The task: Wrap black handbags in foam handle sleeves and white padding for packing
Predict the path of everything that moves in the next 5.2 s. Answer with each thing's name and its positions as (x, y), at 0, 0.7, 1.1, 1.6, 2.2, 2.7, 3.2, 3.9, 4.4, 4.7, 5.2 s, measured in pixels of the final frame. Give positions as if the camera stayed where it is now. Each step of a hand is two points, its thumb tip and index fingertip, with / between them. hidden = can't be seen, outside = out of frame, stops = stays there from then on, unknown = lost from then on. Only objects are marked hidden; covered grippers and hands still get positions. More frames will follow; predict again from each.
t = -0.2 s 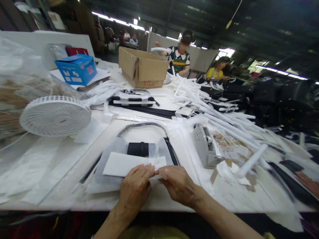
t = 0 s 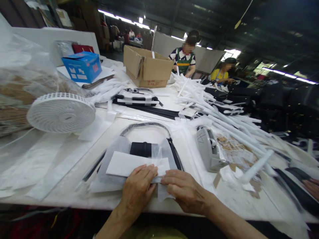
white tissue wrapping strip: (161, 179) (159, 183) (158, 163) (159, 161) (158, 158) (157, 155) stops
piece of clear tape: hidden hidden hidden hidden hidden hidden hidden (217, 153) (223, 166) (227, 175) (154, 155)
left hand: (150, 178)/(159, 171) (156, 178)/(159, 172) (152, 178)/(159, 177) (155, 172)/(157, 174) (152, 172)/(161, 166) (162, 181)/(164, 170) (160, 181)/(163, 171) (159, 182)/(162, 171) (160, 182)/(163, 171) (158, 179)/(163, 172) (158, 178)/(161, 170)
right hand: (173, 191)/(167, 196) (169, 189)/(164, 192) (161, 158)/(164, 165) (160, 156)/(162, 163) (159, 157)/(161, 162) (160, 158)/(161, 160) (187, 149)/(185, 149) (218, 148)/(217, 153) unknown

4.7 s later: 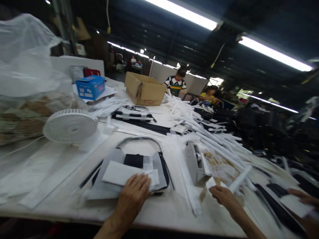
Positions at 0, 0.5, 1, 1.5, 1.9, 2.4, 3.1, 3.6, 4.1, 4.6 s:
piece of clear tape: (210, 184) (146, 164) (147, 167) (149, 163) (148, 162) hidden hidden hidden hidden hidden
left hand: (148, 185)/(153, 179) (148, 185)/(151, 178) (147, 184)/(151, 178) (149, 185)/(151, 178) (150, 186)/(151, 178) (121, 186)/(128, 175) (107, 185)/(112, 170) (109, 157)/(107, 153) (112, 154)/(115, 149) (111, 157)/(112, 156)
right hand: (208, 183)/(212, 189) (150, 169)/(149, 169) (147, 167)/(147, 161) (147, 160)/(149, 154) (147, 152)/(147, 148) (139, 181)/(137, 168) (135, 187)/(131, 170) (133, 187)/(131, 169) (130, 194)/(131, 167) (130, 191)/(128, 170)

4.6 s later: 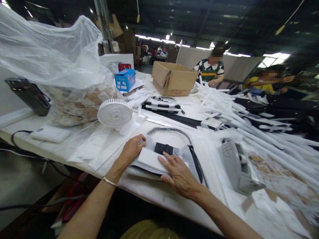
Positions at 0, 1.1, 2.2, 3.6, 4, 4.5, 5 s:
black handbag with tissue and padding: (162, 155) (163, 153) (164, 156) (170, 154) stops
left hand: (144, 143)/(145, 142) (155, 164)/(159, 158) (140, 172)/(149, 167) (148, 170)/(158, 165) (146, 166)/(160, 161) (147, 148)/(143, 149) (145, 146)/(145, 145)
right hand: (162, 177)/(159, 158) (159, 172)/(156, 157) (155, 176)/(152, 163) (156, 184)/(159, 161) (163, 169)/(159, 158) (164, 170)/(159, 158) (163, 170)/(157, 160)

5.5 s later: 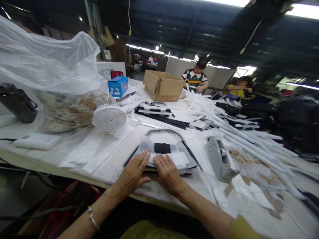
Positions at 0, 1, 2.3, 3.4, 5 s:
black handbag with tissue and padding: (162, 153) (162, 152) (161, 155) (164, 155) (158, 141)
left hand: (148, 173)/(149, 156) (147, 165)/(153, 156) (146, 173)/(153, 165) (153, 172)/(152, 166) (136, 158)/(136, 149)
right hand: (157, 168)/(153, 159) (158, 167)/(153, 158) (155, 170)/(152, 163) (95, 172)/(97, 169) unknown

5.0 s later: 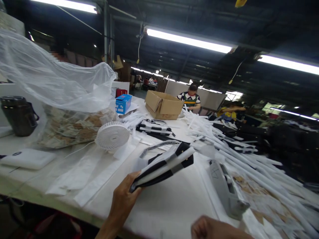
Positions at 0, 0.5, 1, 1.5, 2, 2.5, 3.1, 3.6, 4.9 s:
black handbag with tissue and padding: (162, 163) (163, 170) (164, 173) stops
white tissue wrapping strip: hidden hidden hidden (154, 150) (149, 147) (152, 148) (152, 180) (154, 186) (155, 234)
left hand: (139, 184)/(140, 173) (138, 193)/(138, 180) (141, 192)/(146, 181) (146, 196)/(153, 186) (146, 198)/(154, 187) (145, 198)/(154, 187) (150, 199)/(153, 190) (149, 199)/(152, 190) (149, 202)/(155, 192)

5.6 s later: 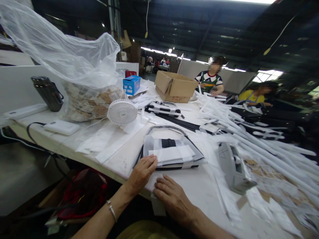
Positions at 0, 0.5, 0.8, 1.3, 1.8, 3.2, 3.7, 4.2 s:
white tissue wrapping strip: (158, 196) (157, 169) (157, 157) (158, 156) (157, 148) stops
left hand: (152, 167)/(159, 162) (150, 168)/(159, 162) (157, 164)/(155, 162) (152, 156)/(152, 161) (156, 157)/(160, 153) (160, 164)/(164, 156) stops
right hand: (161, 194)/(152, 192) (161, 170)/(153, 170) (157, 155)/(157, 157) (159, 150)/(160, 152) (159, 151)/(160, 151) (243, 169)/(243, 170) (260, 182)/(263, 182) (233, 176)/(236, 180)

